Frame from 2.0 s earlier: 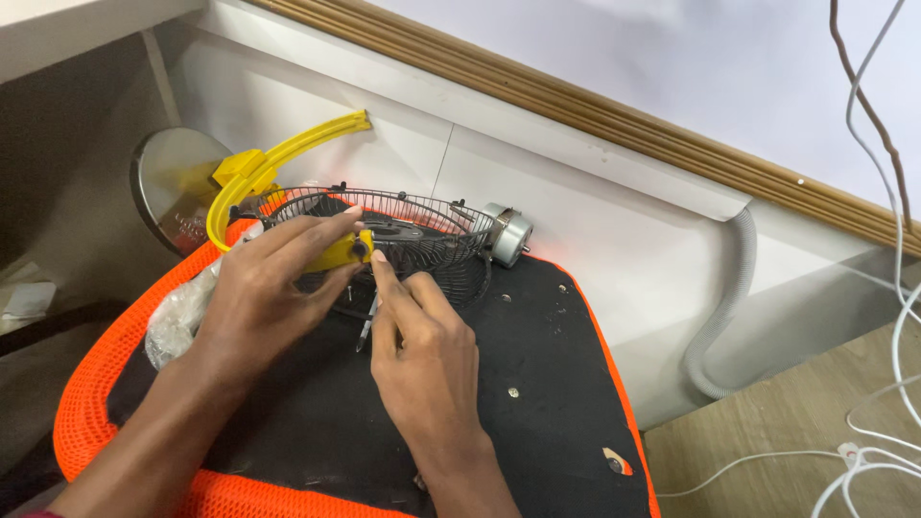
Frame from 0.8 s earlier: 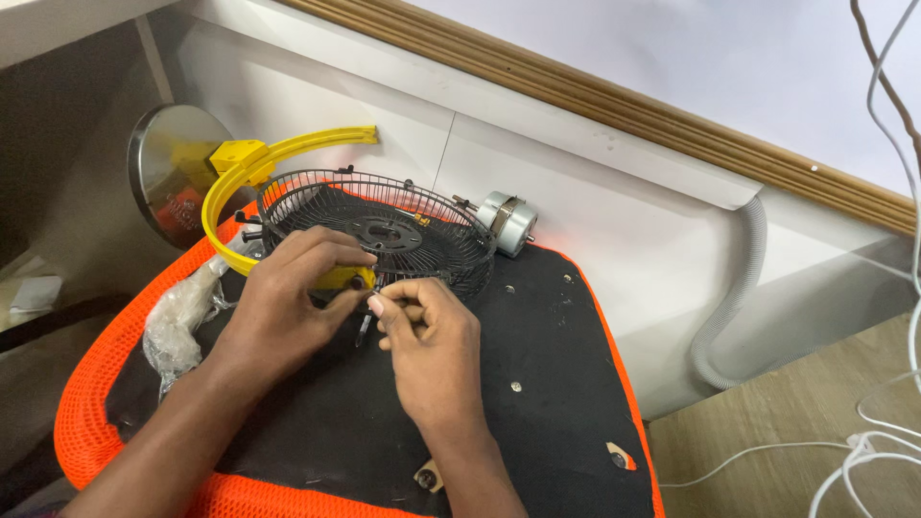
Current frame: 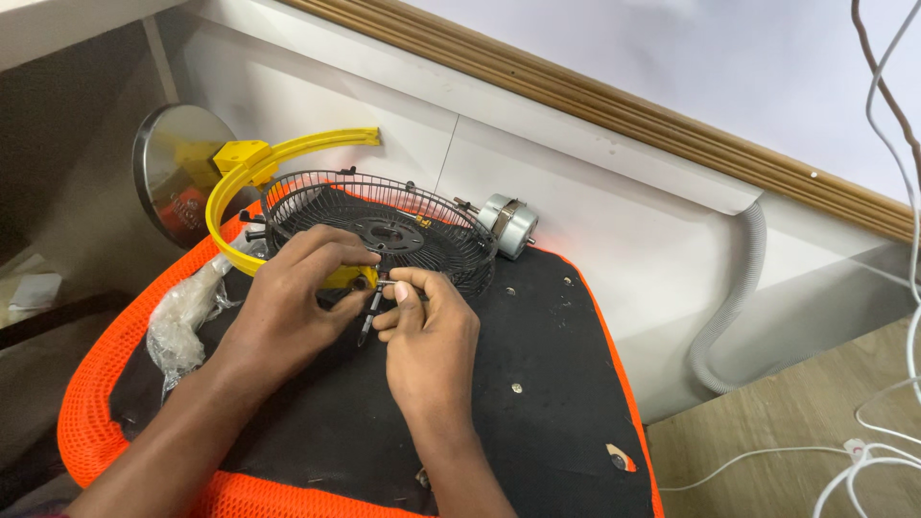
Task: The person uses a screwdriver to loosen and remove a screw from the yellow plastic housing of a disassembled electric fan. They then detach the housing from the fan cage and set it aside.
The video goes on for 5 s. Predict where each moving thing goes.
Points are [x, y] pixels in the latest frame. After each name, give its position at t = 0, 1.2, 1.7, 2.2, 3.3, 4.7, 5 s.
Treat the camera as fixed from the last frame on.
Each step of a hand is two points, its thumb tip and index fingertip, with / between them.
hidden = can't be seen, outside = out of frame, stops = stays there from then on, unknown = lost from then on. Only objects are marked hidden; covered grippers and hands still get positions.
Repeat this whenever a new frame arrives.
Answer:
small metal screw: [386, 282] [374, 272] hidden hidden [372, 264] hidden hidden
right hand: [398, 284]/[388, 274] [376, 280]/[376, 296] [378, 281]/[377, 310] [386, 278]/[378, 303] [375, 270]/[372, 264] [379, 273]/[378, 268] [373, 252]/[379, 268]

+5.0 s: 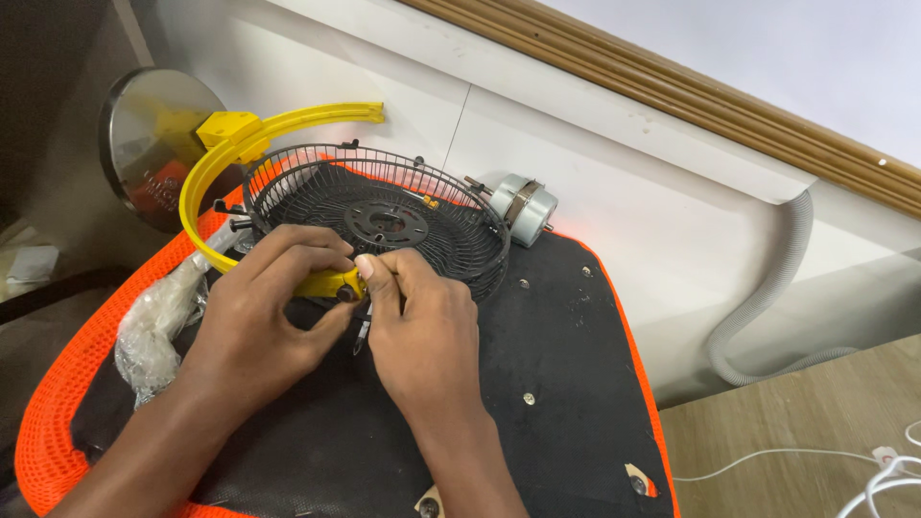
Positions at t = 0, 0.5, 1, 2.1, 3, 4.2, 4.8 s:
yellow plastic fan housing with metal base: [203, 171] [204, 174] [204, 176] [194, 195] [240, 209] [203, 196] [223, 182]
red and black screwdriver: [366, 324] [366, 324] [366, 324] [366, 324] [453, 251] [489, 207] [502, 236]
left hand: [348, 310]/[342, 263] [351, 306]/[340, 262] [346, 307]/[339, 266] [339, 267]/[317, 223] [316, 214]/[276, 181] [370, 300]/[363, 256] [367, 303]/[365, 259]
right hand: [363, 255]/[371, 271] [379, 265]/[375, 275] [367, 288]/[365, 295] [382, 306]/[388, 298] [443, 229]/[432, 227] [494, 201]/[576, 203] [526, 220]/[601, 208]

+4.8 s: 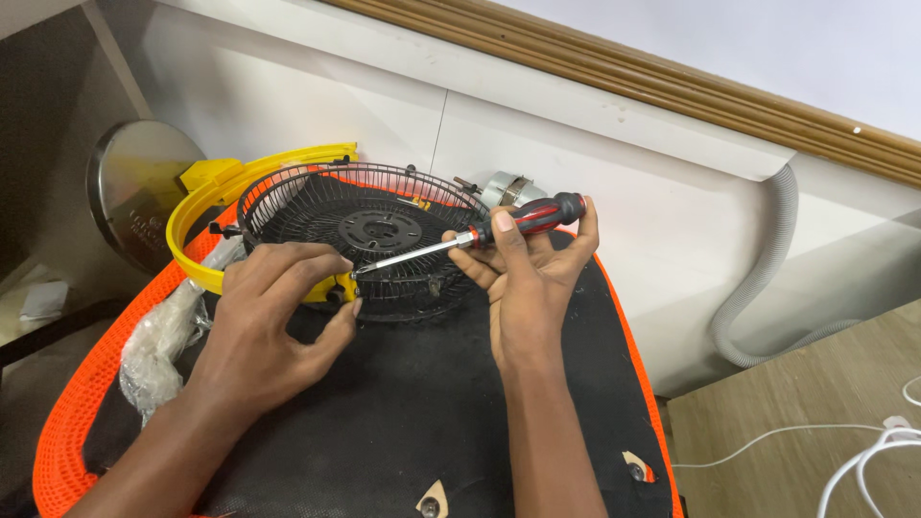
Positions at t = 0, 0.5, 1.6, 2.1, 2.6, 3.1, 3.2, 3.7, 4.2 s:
yellow plastic fan housing with metal base: [194, 206] [208, 211] [196, 211] [188, 209] [174, 205] [160, 213] [165, 204] [156, 219] [168, 214]
black wire fan cage: [374, 230] [382, 232] [378, 231] [370, 228] [361, 228] [347, 241] [353, 240] [346, 246] [360, 238]
left hand: [352, 312]/[344, 269] [351, 302]/[343, 256] [341, 302]/[340, 256] [342, 300]/[344, 247] [342, 306]/[342, 252] [342, 307]/[354, 259] [338, 319]/[359, 269] [340, 310]/[335, 243] [334, 309]/[324, 248]
right hand: [504, 217]/[584, 197] [509, 222]/[593, 208] [511, 223]/[589, 191] [511, 230]/[582, 193] [510, 234]/[580, 195] [517, 231]/[591, 199] [517, 226]/[595, 197] [518, 245]/[582, 209] [520, 231]/[597, 205]

